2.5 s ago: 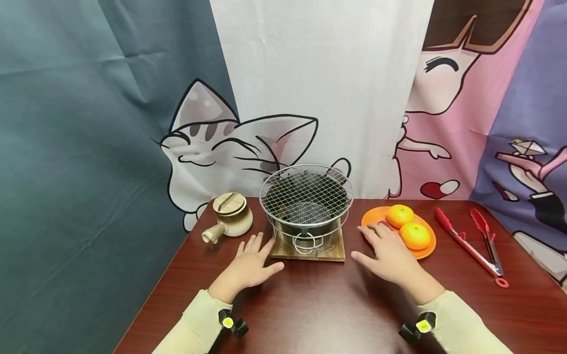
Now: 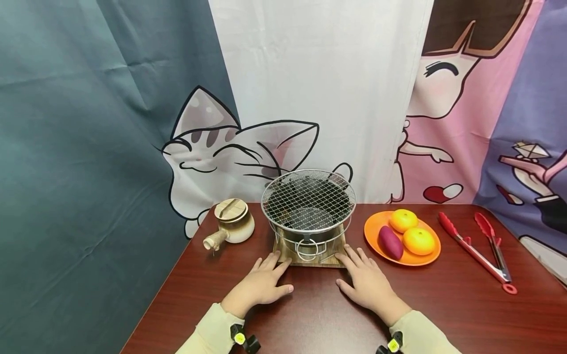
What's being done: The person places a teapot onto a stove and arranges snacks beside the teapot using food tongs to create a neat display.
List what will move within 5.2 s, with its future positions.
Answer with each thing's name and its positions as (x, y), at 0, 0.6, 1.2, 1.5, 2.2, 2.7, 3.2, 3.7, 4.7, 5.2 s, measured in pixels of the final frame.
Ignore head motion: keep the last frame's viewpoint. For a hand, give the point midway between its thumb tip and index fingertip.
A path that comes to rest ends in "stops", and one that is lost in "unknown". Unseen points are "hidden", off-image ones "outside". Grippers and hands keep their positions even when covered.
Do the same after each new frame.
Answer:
left hand: (290, 276) (288, 276) (231, 237) (217, 230) (220, 233) (220, 234) (220, 235) (220, 235) (219, 234) (216, 231)

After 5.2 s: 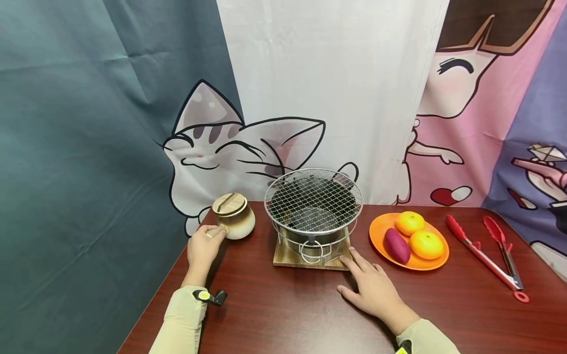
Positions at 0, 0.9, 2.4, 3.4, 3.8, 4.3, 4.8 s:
beige ceramic teapot with side handle: (235, 217) (233, 194) (246, 165) (280, 162) (287, 162) (293, 164) (293, 165)
left hand: (218, 230) (215, 208) (225, 177) (259, 171) (267, 170) (272, 172) (274, 173)

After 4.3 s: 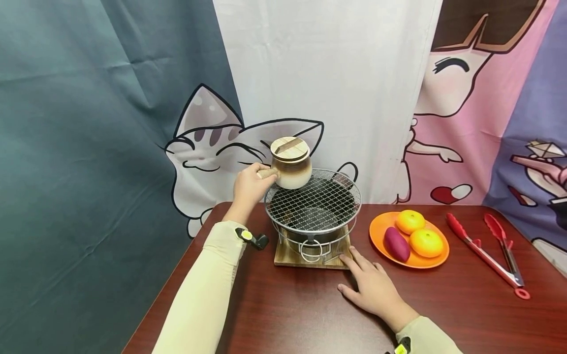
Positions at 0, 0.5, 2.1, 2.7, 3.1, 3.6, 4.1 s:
left hand: (271, 172) (273, 174) (249, 196) (258, 219) (269, 237) (288, 257) (302, 262)

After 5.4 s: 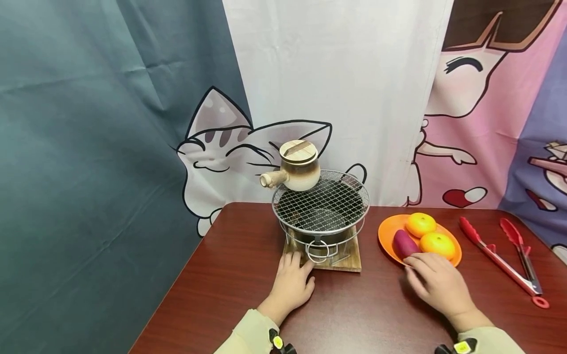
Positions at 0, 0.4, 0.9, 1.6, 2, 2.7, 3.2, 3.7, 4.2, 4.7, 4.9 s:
red and steel food tongs: (510, 260) (510, 260) (510, 260) (505, 258) (505, 257) (502, 248) (478, 246) (479, 254) (485, 257) (487, 262) (487, 264)
right hand: (408, 266) (465, 255) (517, 255) (518, 263) (516, 266) (513, 259) (491, 259) (495, 264) (505, 265) stops

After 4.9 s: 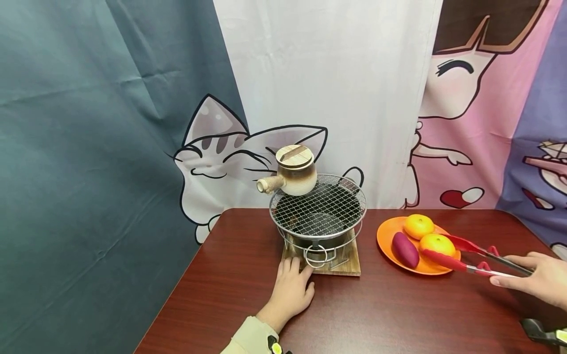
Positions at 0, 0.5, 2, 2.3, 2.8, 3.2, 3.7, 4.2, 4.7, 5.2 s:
red and steel food tongs: (485, 264) (484, 263) (473, 254) (471, 253) (468, 251) (467, 250) (466, 249) (461, 250) (456, 249) (449, 247)
orange mandarin: (437, 247) (436, 247) (427, 237) (425, 235) (422, 233) (421, 232) (417, 232) (414, 232) (408, 232) (399, 231)
right hand: (505, 269) (504, 268) (490, 258) (489, 257) (485, 256) (484, 255) (481, 254) (477, 255) (470, 256) (462, 254)

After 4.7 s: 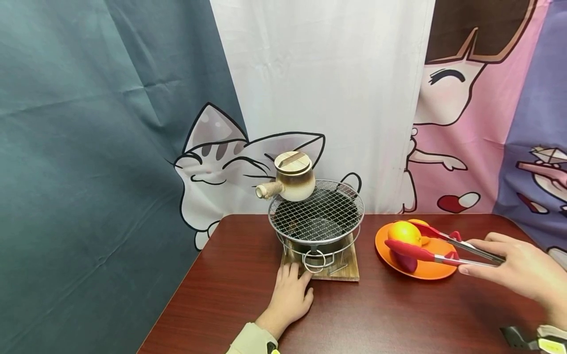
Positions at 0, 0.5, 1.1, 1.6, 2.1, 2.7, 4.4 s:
red and steel food tongs: (453, 252) (445, 250) (430, 249) (423, 247) (419, 232) (393, 202) (360, 194)
orange mandarin: (405, 236) (397, 235) (383, 233) (375, 232) (372, 217) (355, 192) (329, 190)
right hand: (466, 259) (458, 257) (440, 254) (433, 250) (429, 239) (403, 206) (368, 197)

